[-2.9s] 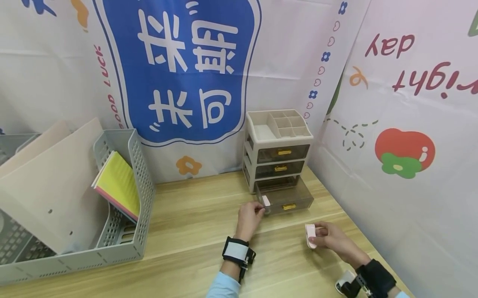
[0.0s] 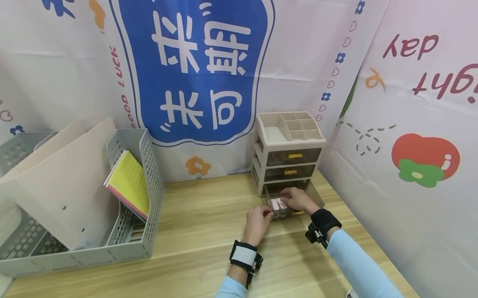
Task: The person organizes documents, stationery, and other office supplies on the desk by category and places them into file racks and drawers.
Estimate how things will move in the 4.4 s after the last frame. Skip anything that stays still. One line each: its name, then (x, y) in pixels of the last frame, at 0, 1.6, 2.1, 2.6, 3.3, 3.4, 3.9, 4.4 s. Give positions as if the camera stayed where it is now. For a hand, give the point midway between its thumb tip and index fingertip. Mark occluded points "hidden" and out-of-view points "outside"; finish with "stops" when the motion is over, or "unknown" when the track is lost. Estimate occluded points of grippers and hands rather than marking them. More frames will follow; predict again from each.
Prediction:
pale blue-white mini stapler: (357, 294) (357, 294) (355, 289) (352, 283) (325, 237) (320, 232) (305, 206) (292, 195)

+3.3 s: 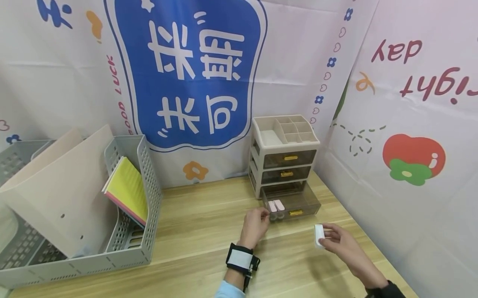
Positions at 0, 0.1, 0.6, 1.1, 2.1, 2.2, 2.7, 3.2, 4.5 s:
pale blue-white mini stapler: (320, 235) (315, 230) (300, 206) (288, 196) (284, 204) (284, 204) (288, 200) stops
translucent drawer with yellow handle: (291, 203) (291, 203) (291, 203) (291, 203) (291, 203) (291, 203) (291, 203) (291, 203) (287, 193)
left hand: (262, 215) (262, 215) (262, 215) (262, 215) (262, 215) (262, 215) (256, 205) (260, 158) (261, 150)
right hand: (313, 231) (309, 226) (294, 201) (281, 192) (275, 202) (275, 202) (290, 199) (296, 214) (283, 196)

